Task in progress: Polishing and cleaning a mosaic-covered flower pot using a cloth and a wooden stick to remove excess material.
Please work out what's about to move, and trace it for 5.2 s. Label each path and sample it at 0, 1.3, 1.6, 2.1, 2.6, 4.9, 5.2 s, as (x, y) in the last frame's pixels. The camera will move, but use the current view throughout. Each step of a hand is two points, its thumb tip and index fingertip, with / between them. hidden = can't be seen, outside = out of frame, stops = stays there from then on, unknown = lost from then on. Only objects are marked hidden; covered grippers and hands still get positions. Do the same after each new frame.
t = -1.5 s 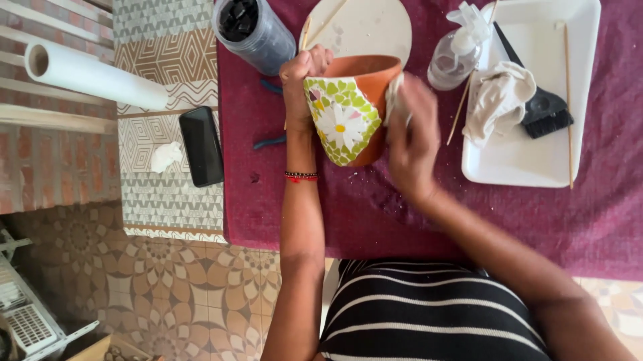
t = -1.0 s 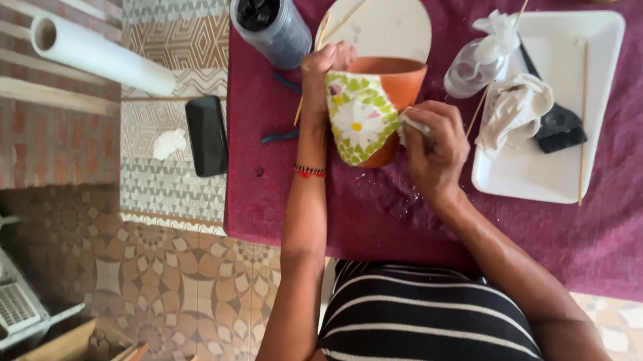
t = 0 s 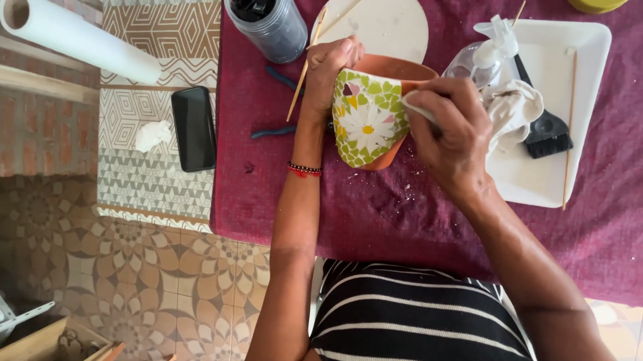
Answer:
terracotta mosaic flower pot: (377, 112) (380, 131) (379, 145) (380, 112) (366, 50) hidden hidden
small off-white polishing cloth: (420, 108) (427, 112) (369, 105) (509, 83) (412, 132) (354, 61) (376, 121)
left hand: (352, 42)/(336, 73) (364, 59)/(375, 75) (367, 53)/(380, 19) (337, 43)/(339, 23) outside unknown
right hand: (412, 102)/(410, 101) (430, 92)/(424, 82) (356, 100)/(349, 94) (548, 71)/(540, 58) (424, 128)/(431, 115) (364, 92)/(331, 77) (388, 146)/(367, 135)

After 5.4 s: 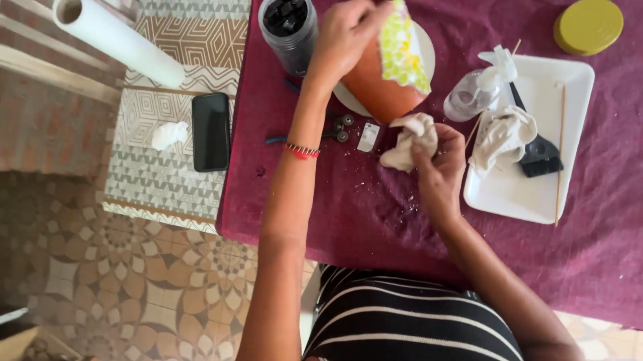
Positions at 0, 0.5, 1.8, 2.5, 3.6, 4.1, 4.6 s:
terracotta mosaic flower pot: (387, 62) (382, 80) (376, 87) (386, 92) (390, 92) (394, 89) (410, 89)
small off-white polishing cloth: (412, 140) (442, 105) (445, 123) (422, 132) (441, 139) (421, 144) (393, 146)
left hand: (388, 3)/(358, 28) (330, 46)/(348, 59) (309, 100)/(328, 123) (335, 106)/(351, 125) (348, 118)/(355, 137) (339, 109)/(357, 128) (346, 104)/(364, 125)
right hand: (415, 144)/(430, 129) (424, 118)/(434, 105) (409, 127)/(443, 102) (415, 130)/(413, 130) (430, 129)/(452, 140) (407, 134)/(427, 143) (393, 149)/(395, 158)

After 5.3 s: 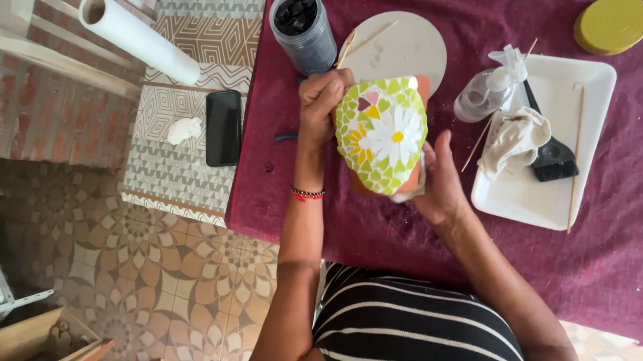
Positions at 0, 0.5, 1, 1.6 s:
terracotta mosaic flower pot: (383, 133) (403, 99) (385, 47) (392, 47)
small off-white polishing cloth: (414, 187) (402, 169) (447, 95) (383, 110)
left hand: (342, 83)/(346, 100) (334, 147)/(362, 92) (378, 114)/(353, 53) (365, 117)/(351, 50)
right hand: (438, 134)/(399, 128) (431, 137)/(414, 94) (449, 84)/(468, 62) (396, 128)/(381, 118)

